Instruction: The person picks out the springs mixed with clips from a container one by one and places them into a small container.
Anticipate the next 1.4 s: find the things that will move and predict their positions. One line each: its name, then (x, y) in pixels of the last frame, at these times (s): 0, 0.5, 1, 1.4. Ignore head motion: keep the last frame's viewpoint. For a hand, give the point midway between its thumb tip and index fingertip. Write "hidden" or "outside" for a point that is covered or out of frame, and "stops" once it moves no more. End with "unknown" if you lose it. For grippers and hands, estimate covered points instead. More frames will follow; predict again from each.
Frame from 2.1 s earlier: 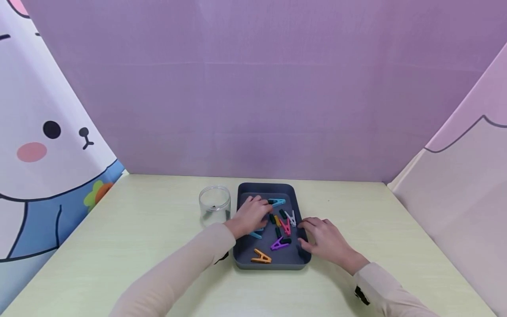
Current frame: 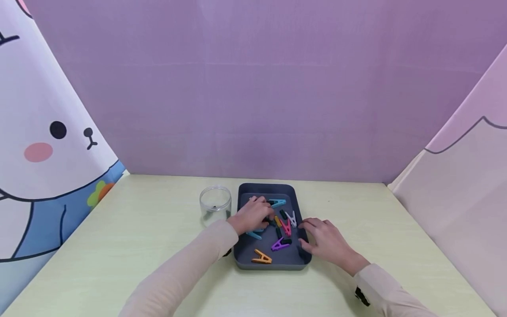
dark green spring: (273, 222) (271, 219) (266, 214) (254, 202)
left hand: (269, 223) (268, 221) (264, 215) (252, 205)

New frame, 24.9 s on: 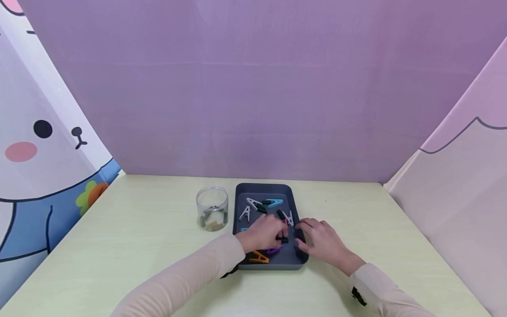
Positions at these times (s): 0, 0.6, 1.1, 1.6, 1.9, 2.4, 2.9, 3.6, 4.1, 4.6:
black spring: (283, 240) (281, 231) (268, 218) (249, 204) (238, 198) (223, 190) (215, 195) (213, 200) hidden hidden
left hand: (282, 242) (280, 233) (268, 220) (249, 206) (238, 199) (220, 192) (212, 195) (212, 197) (214, 197) (216, 194)

